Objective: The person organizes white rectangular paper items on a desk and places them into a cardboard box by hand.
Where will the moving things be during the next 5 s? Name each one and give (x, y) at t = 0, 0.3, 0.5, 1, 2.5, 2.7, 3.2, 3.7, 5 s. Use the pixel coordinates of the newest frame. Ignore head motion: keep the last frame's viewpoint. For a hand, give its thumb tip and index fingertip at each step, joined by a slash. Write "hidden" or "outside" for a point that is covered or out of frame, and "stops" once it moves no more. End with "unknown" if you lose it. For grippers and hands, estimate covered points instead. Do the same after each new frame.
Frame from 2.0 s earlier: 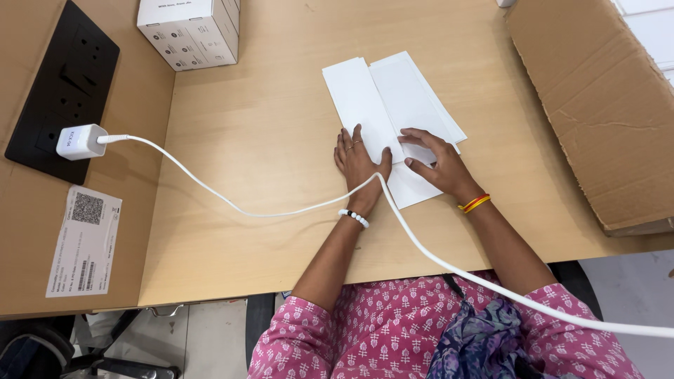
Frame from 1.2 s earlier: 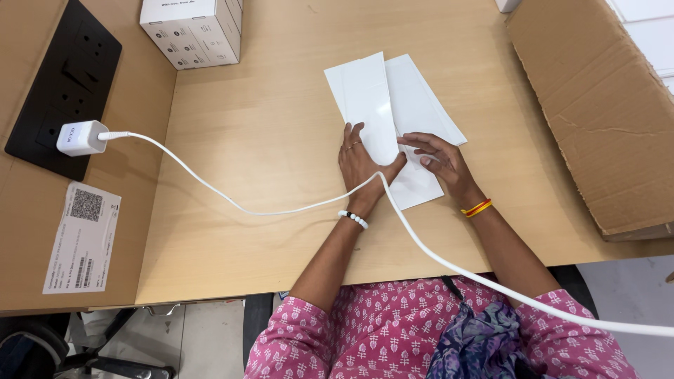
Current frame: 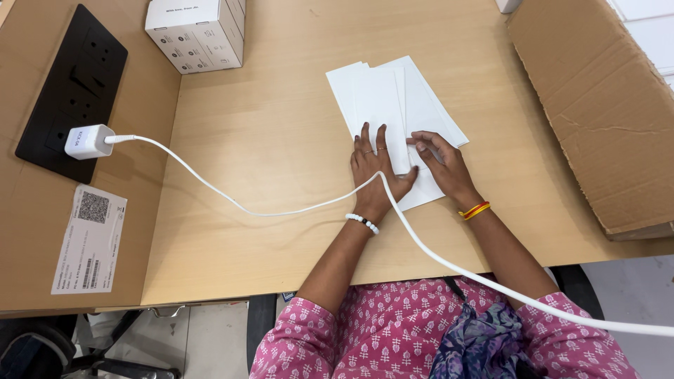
left hand: (417, 169)/(379, 126) (407, 163)/(373, 127) (395, 150)/(360, 125) (380, 141)/(356, 125) (373, 144)/(358, 131) (373, 141)/(371, 137) (365, 144)/(344, 126) (369, 146)/(350, 126) (377, 150)/(353, 129)
right hand: (418, 144)/(414, 137) (419, 142)/(413, 138) (420, 142)/(413, 137) (420, 142)/(412, 138) (437, 137)/(443, 127) (433, 139)/(442, 128) (433, 138)/(448, 124) stops

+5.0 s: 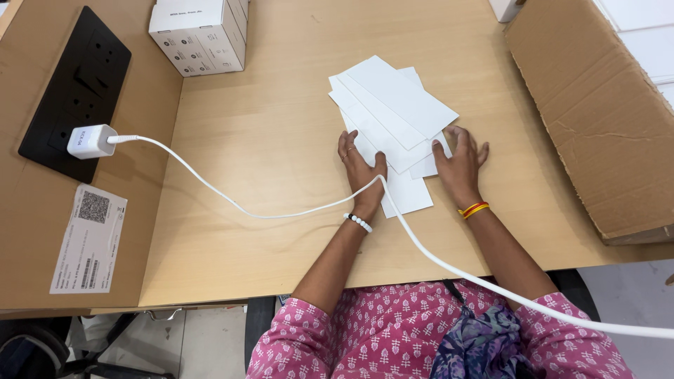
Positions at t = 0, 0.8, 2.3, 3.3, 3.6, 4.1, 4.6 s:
stack of white paper cards: (396, 124) (396, 130) (401, 143) (434, 149) (438, 146) (439, 145) (449, 149)
left hand: (378, 154)/(355, 133) (384, 157)/(357, 134) (383, 142)/(376, 132) (418, 153)/(402, 136) (401, 142)/(406, 135) (420, 153)/(419, 148) (430, 159)/(430, 140)
right hand: (435, 144)/(449, 131) (436, 142)/(449, 126) (432, 153)/(436, 140) (438, 161)/(441, 145) (442, 159)/(452, 138) (438, 167)/(452, 139) (461, 148)/(457, 136)

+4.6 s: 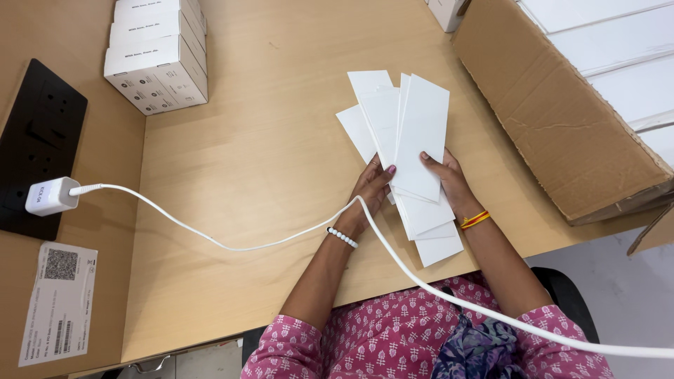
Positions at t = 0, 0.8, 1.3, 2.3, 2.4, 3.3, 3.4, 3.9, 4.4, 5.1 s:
stack of white paper cards: (412, 156) (403, 157) (441, 79) (436, 119) (437, 113) (375, 148) (370, 148) (374, 153) (378, 151) (378, 119)
left hand: (395, 168)/(393, 149) (394, 168)/(378, 150) (408, 130)/(373, 89) (407, 154)/(400, 129) (406, 156)/(399, 133) (390, 159)/(341, 154) (383, 158)/(338, 153) (360, 149)/(353, 142) (373, 151)/(365, 140) (368, 146)/(354, 122)
right hand: (422, 154)/(417, 143) (407, 177)/(413, 144) (422, 145)/(445, 108) (413, 166)/(424, 146) (412, 168)/(427, 146) (389, 165)/(400, 148) (383, 167)/(395, 150) (387, 159)/(392, 150) (394, 154)/(398, 147) (386, 147)/(389, 133)

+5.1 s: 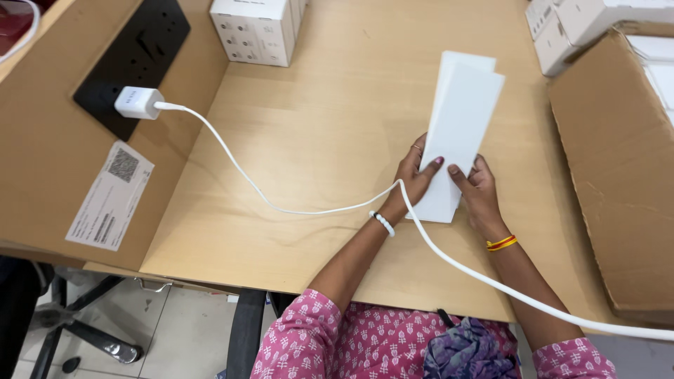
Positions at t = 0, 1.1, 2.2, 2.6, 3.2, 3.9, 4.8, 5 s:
left hand: (439, 158)/(432, 130) (424, 170)/(406, 140) (425, 172)/(417, 151) (426, 175)/(414, 150) (428, 175)/(413, 150) (424, 175)/(412, 151) stops
right hand: (454, 165)/(462, 152) (434, 171)/(440, 155) (452, 168)/(449, 156) stops

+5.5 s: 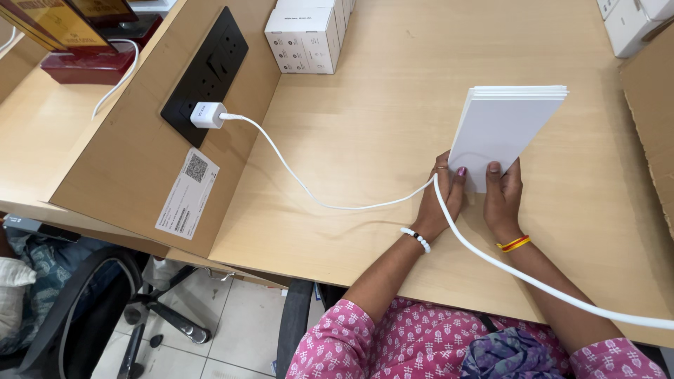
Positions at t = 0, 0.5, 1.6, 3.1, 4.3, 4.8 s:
right hand: (494, 163)/(495, 146) (494, 163)/(493, 152) (494, 164)/(492, 167) (494, 162)/(491, 164) (501, 165)/(500, 160) (500, 165)/(503, 157)

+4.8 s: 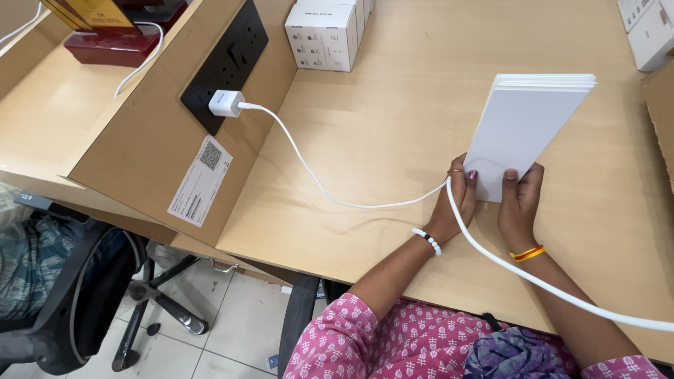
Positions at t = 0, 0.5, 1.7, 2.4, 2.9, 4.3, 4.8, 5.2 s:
stack of white paper cards: (520, 131) (525, 129) (517, 137) (495, 147) (509, 146) (540, 159) (533, 157) (528, 155)
left hand: (473, 173)/(472, 154) (476, 176)/(474, 153) (493, 186)/(473, 151) (514, 204)/(444, 142) (497, 215)/(474, 145) (501, 230)/(496, 156) (500, 240)/(494, 157) (494, 235)/(490, 160)
right hand: (512, 171)/(515, 164) (515, 172)/(518, 165) (508, 178)/(514, 170) (505, 188)/(500, 194) (502, 200)/(499, 173) (465, 211)/(498, 162) (467, 211)/(493, 163) (473, 218)/(494, 159)

